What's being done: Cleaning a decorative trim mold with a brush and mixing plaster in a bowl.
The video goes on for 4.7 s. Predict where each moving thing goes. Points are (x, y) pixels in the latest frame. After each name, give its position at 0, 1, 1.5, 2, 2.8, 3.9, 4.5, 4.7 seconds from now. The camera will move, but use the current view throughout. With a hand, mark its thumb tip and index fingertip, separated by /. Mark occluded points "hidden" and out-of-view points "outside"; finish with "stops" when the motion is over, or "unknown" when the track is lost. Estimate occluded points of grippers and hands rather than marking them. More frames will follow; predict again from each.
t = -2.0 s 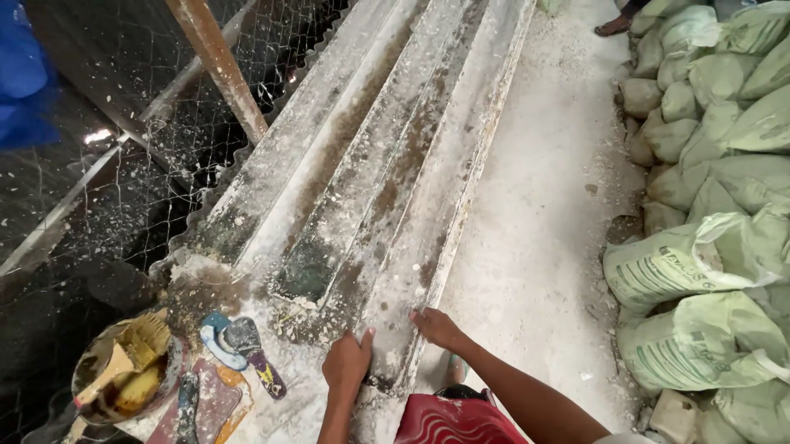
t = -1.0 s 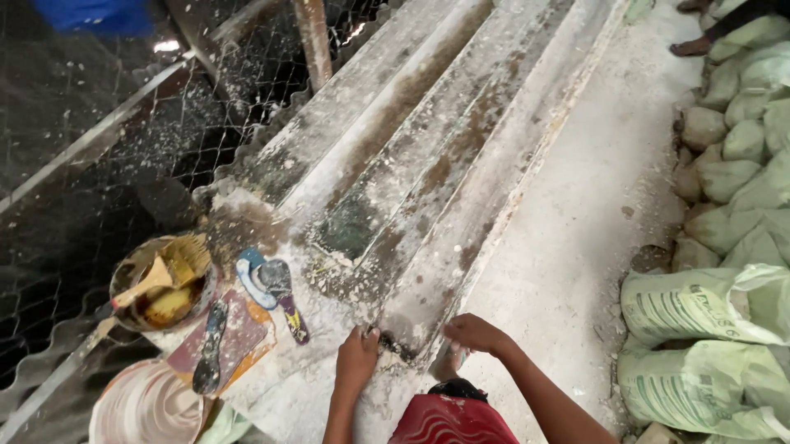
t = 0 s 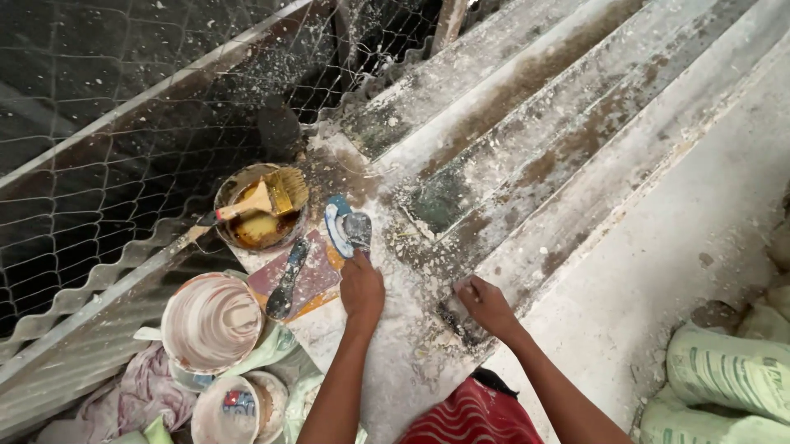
putty knife with purple and yellow handle: (359, 247) (386, 250) (432, 194) (372, 242) (421, 159) stops
large orange plaster mixing bowl: (212, 323) (212, 323) (212, 323) (212, 323) (212, 323) (304, 351) (477, 256) (457, 256)
small white plastic scoop cup: hidden hidden hidden hidden (241, 324) (309, 346) (482, 253) (477, 263)
left hand: (374, 268)/(355, 252) (388, 264)/(387, 258) (426, 212)/(436, 201) (375, 262)/(379, 254) (428, 297)/(409, 266) (365, 380)/(359, 384) (518, 297)/(496, 304) (498, 302)/(475, 309)
right hand: (458, 290)/(460, 289) (438, 268)/(442, 245) (456, 270)/(447, 251) (458, 275)/(450, 265) (416, 301)/(404, 285) (442, 315)/(419, 322) (501, 268)/(479, 253) (492, 278)/(473, 258)

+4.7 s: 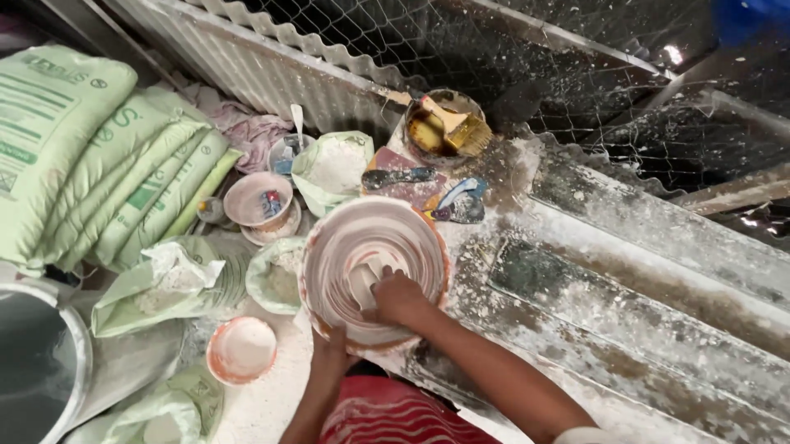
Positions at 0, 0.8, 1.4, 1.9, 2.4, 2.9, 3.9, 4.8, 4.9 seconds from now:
putty knife with purple and yellow handle: (452, 213) (452, 213) (452, 213) (452, 213) (452, 213) (452, 213) (369, 112) (391, 288) (395, 287)
large orange plaster mixing bowl: (375, 271) (386, 242) (378, 251) (375, 262) (341, 243) (334, 235) (347, 238) (354, 268) (354, 267)
small white plastic scoop cup: (364, 284) (506, 171) (485, 170) stops
left hand: (340, 324)/(332, 308) (313, 187)/(298, 174) (386, 213)/(383, 175) (344, 155)/(356, 159) (368, 215)/(370, 175) (357, 181)/(380, 145) (338, 139)/(337, 122) (370, 285)/(386, 267) (362, 265)/(375, 249)
right hand: (366, 316)/(384, 295) (488, 183)/(509, 178) (434, 246)/(436, 239) (432, 235)/(429, 205) (410, 209)/(409, 184) (395, 212)/(400, 195) (416, 224)/(422, 220) (430, 233)/(413, 224) (430, 234)/(412, 225)

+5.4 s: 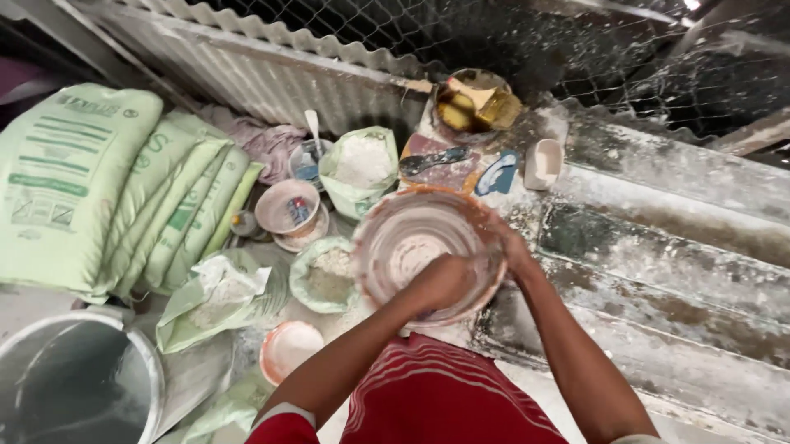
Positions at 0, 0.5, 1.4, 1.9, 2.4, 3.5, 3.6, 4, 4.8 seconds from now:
putty knife with purple and yellow handle: (479, 266) (402, 295) (411, 305) (423, 279) (434, 254) (418, 283) (430, 286) (444, 285) (432, 249)
large orange plaster mixing bowl: (430, 255) (428, 271) (406, 260) (418, 279) (412, 285) (407, 259) (413, 277) (417, 272) (425, 233)
left hand: (462, 293)/(475, 281) (440, 260)/(445, 255) (429, 264)/(436, 244) (431, 276)/(441, 269) (431, 263)/(432, 264) (432, 269)/(430, 267) (436, 272)/(433, 271) (430, 278)/(435, 280) (428, 256)/(423, 248)
right hand: (494, 218)/(472, 219) (497, 226)/(475, 225) (463, 208)/(451, 209) (464, 210)/(447, 212) (469, 209)/(445, 219) (460, 211)/(444, 213) (461, 212)/(445, 216) (458, 207)/(442, 210) (464, 194)/(481, 166)

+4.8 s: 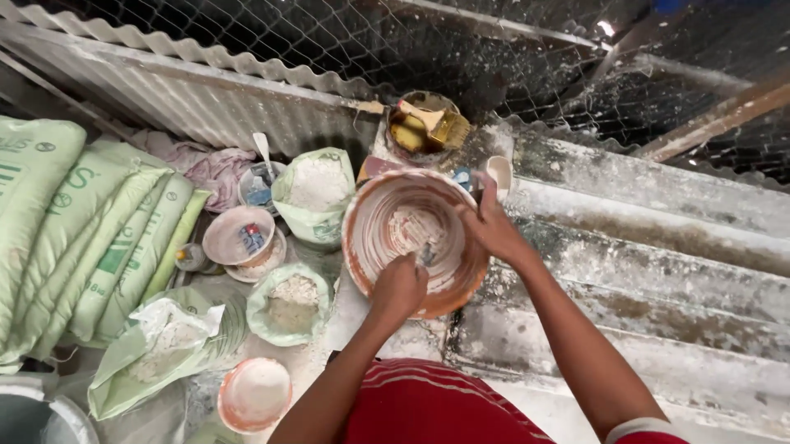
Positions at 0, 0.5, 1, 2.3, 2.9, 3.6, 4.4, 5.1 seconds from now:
putty knife with purple and yellow handle: (422, 259) (423, 310) (427, 273) (432, 307) (423, 339) hidden hidden (409, 315)
large orange plaster mixing bowl: (416, 243) (401, 263) (405, 253) (406, 255) (407, 254) (400, 264) (393, 258) (420, 295)
left hand: (419, 266)/(412, 258) (429, 267)/(436, 256) (414, 277)/(413, 275) (436, 298)/(427, 304) (431, 316)/(424, 313) (353, 278)/(353, 272) (348, 274)/(343, 265) (436, 271)/(433, 278)
right hand: (456, 205)/(469, 176) (420, 220)/(410, 202) (426, 203)/(411, 200) (421, 195)/(415, 197) (425, 191)/(414, 186) (401, 199)/(395, 195) (405, 195)/(400, 192) (444, 225)/(430, 231)

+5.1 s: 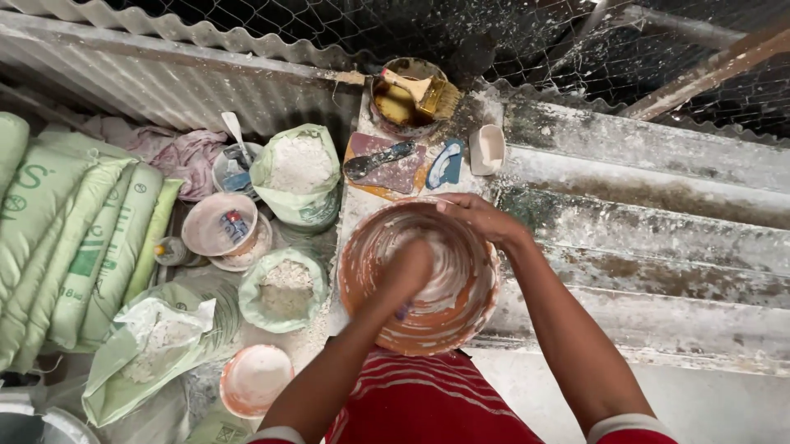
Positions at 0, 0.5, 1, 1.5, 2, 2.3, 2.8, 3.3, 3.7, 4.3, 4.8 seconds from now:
putty knife with purple and yellow handle: (407, 296) (419, 303) (431, 310) (444, 318) (432, 299) (443, 299) (398, 295) (380, 296) (378, 275) (417, 262) (395, 248)
large orange plaster mixing bowl: (418, 276) (408, 263) (419, 270) (446, 268) (430, 239) (409, 224) (393, 225) (409, 214) (406, 220) (396, 224) (401, 227)
left hand: (435, 252)/(431, 259) (428, 264)/(431, 265) (429, 286)/(429, 284) (460, 286)/(449, 287) (456, 269)/(460, 269) (450, 263)/(443, 262) (420, 274)/(413, 273) (407, 269)/(403, 262) (401, 257)/(397, 249) (425, 239)/(422, 231) (427, 226)/(417, 221)
right hand: (444, 205)/(429, 211) (443, 205)/(430, 197) (450, 208)/(435, 202) (482, 202)/(464, 196) (472, 201)/(450, 185) (455, 189)/(443, 173) (435, 181)/(425, 167) (441, 160)/(428, 147) (435, 165)/(420, 145) (409, 188)/(389, 168) (412, 186)/(394, 169)

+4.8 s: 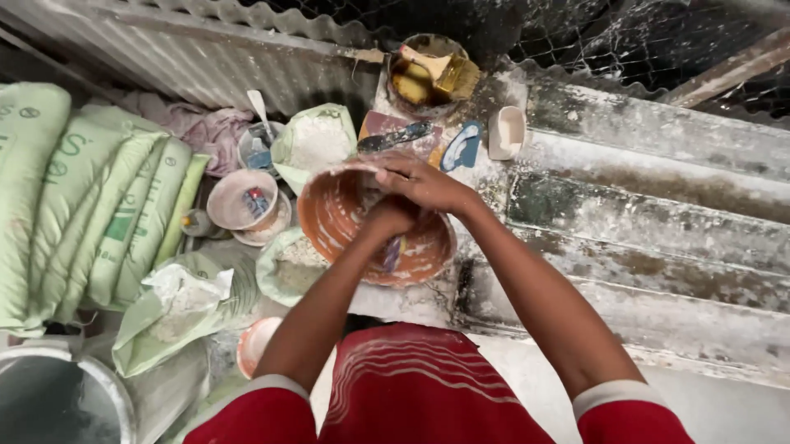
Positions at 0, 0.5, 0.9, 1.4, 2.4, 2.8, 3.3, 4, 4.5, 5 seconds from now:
putty knife with purple and yellow handle: (393, 241) (393, 256) (394, 268) (377, 274) (336, 287) hidden hidden (399, 187) (399, 190) (435, 178)
large orange plaster mixing bowl: (377, 221) (386, 222) (392, 229) (378, 218) (363, 209) (390, 194) (400, 204) (407, 209) (405, 207) (416, 213)
left hand: (422, 216)/(414, 211) (424, 221)/(407, 216) (411, 238)/(407, 239) (381, 225)/(378, 227) (366, 253)/(365, 254) (380, 241)/(379, 239) (419, 199)/(415, 200) (411, 214)/(409, 218) (409, 215)/(409, 217) (423, 189)/(415, 189)
right hand: (380, 178)/(367, 162) (389, 164)/(375, 150) (380, 175)/(368, 163) (363, 171)/(360, 157) (354, 160)/(352, 142) (419, 145)/(413, 133) (419, 151)/(410, 134) (412, 163)/(401, 146) (403, 156)/(394, 145) (410, 151)/(402, 147)

